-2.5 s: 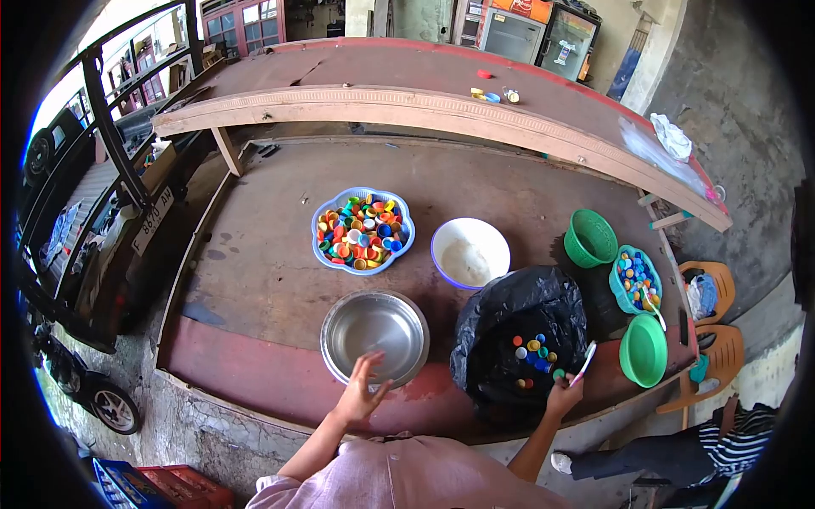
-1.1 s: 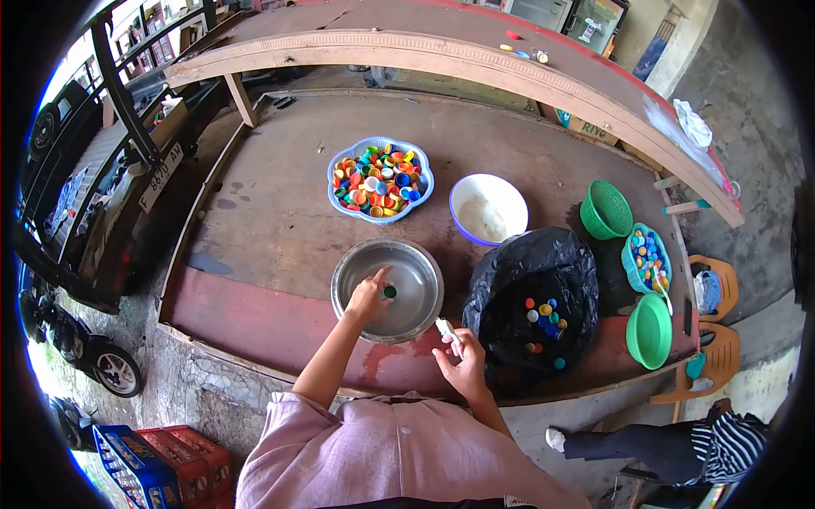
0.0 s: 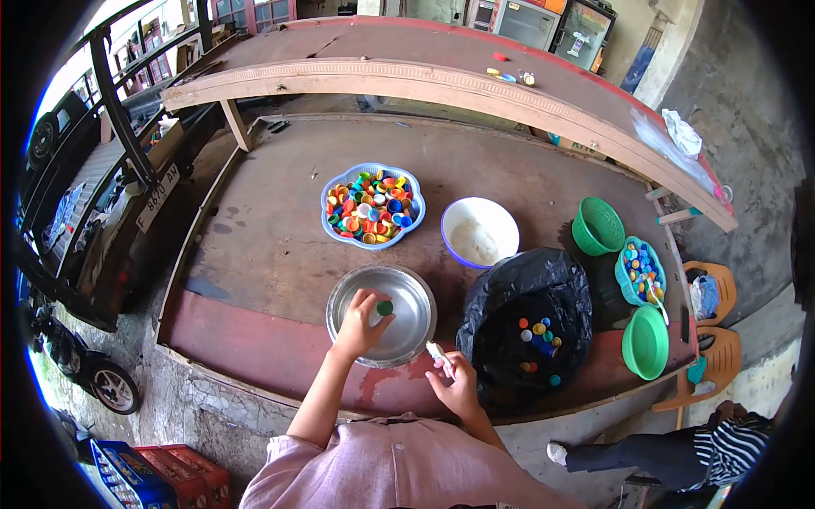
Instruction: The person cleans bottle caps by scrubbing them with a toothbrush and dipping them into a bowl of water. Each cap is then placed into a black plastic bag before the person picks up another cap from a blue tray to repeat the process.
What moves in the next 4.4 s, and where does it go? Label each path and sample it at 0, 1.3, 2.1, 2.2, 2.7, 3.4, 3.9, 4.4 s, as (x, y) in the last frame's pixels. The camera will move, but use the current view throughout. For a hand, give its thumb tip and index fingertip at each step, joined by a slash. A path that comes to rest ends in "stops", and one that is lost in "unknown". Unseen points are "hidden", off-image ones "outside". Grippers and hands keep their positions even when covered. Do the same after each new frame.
white and pink toothbrush: (441, 360) (445, 342) (424, 331) (408, 345) (413, 340) (430, 329) (429, 326) (411, 341)
green bottle cap: (385, 307) (385, 317) (390, 330) (393, 328) (390, 333) (391, 332) (392, 334) (378, 334)
left hand: (391, 315)/(388, 296) (389, 325)/(372, 277) (393, 338)/(355, 288) (395, 339)/(355, 289) (395, 341)/(353, 289) (394, 342)/(354, 290) (392, 343)/(362, 293) (386, 339)/(357, 295)
right hand: (429, 371)/(438, 364) (436, 360)/(446, 361) (434, 344)/(431, 325) (423, 356)/(416, 335) (429, 349)/(424, 333) (440, 341)/(437, 331) (439, 340)/(437, 326) (426, 355)/(422, 338)

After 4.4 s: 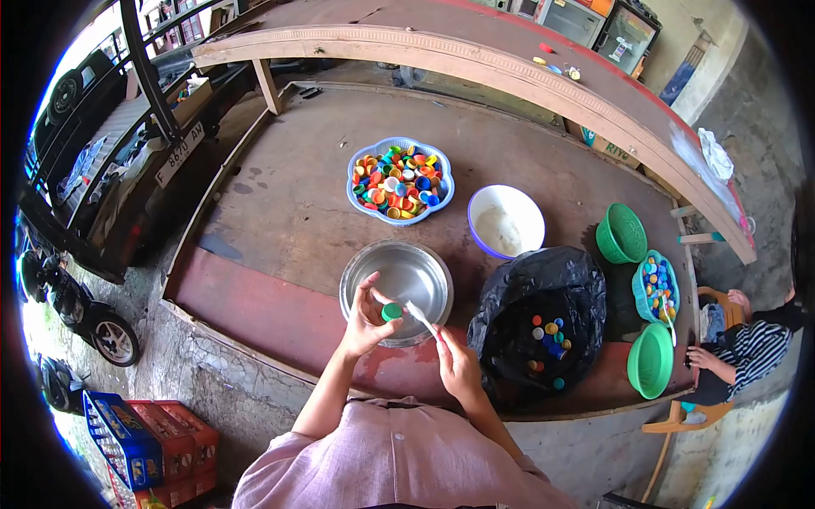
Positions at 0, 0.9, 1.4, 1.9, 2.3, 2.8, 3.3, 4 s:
white and pink toothbrush: (425, 323) (446, 311) (442, 316) (446, 313) (444, 309) (440, 313) (477, 319) (559, 344)
green bottle cap: (392, 312) (407, 316) (406, 319) (404, 312) (406, 315) (407, 318) (401, 275) hidden
left hand: (400, 318)/(375, 269) (409, 326)/(379, 261) (411, 327)/(377, 262) (410, 321)/(369, 257) (412, 322)/(371, 260) (413, 327)/(370, 261) (403, 285)/(373, 234) (424, 195)/(390, 161)
right hand: (438, 340)/(437, 322) (456, 325)/(457, 305) (454, 339)/(451, 314) (460, 336)/(456, 312) (457, 333)/(455, 308) (455, 336)/(448, 313) (482, 336)/(486, 323) (541, 359)/(555, 360)

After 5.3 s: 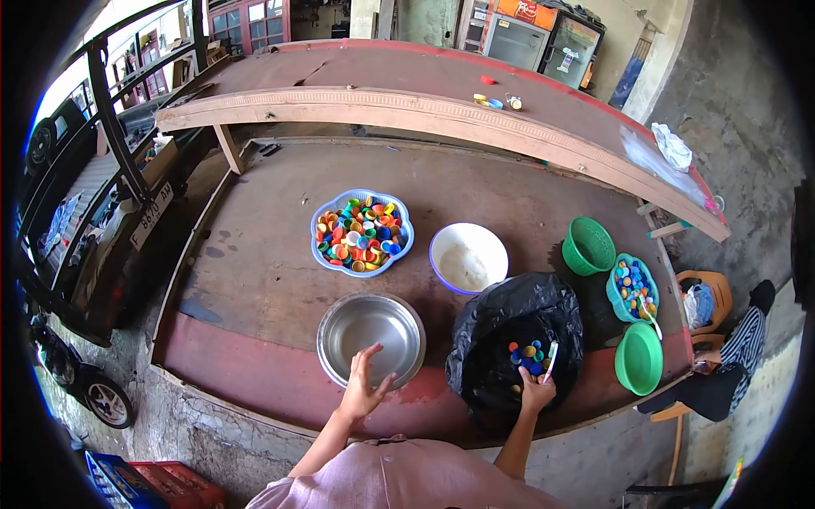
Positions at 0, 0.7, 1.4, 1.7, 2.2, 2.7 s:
white and pink toothbrush: (549, 364) (428, 381) (428, 386) stops
yellow bottle cap: hidden (404, 387) (374, 341) (374, 343) (378, 351) (384, 341)
left hand: (393, 374)/(379, 342) (399, 391)/(399, 383) (376, 350)/(375, 317) (377, 352)/(373, 333) (384, 351)/(373, 323) (392, 349)/(370, 301)
right hand: (525, 364)/(537, 380) (407, 390)/(411, 375) (412, 397)/(421, 384) stops

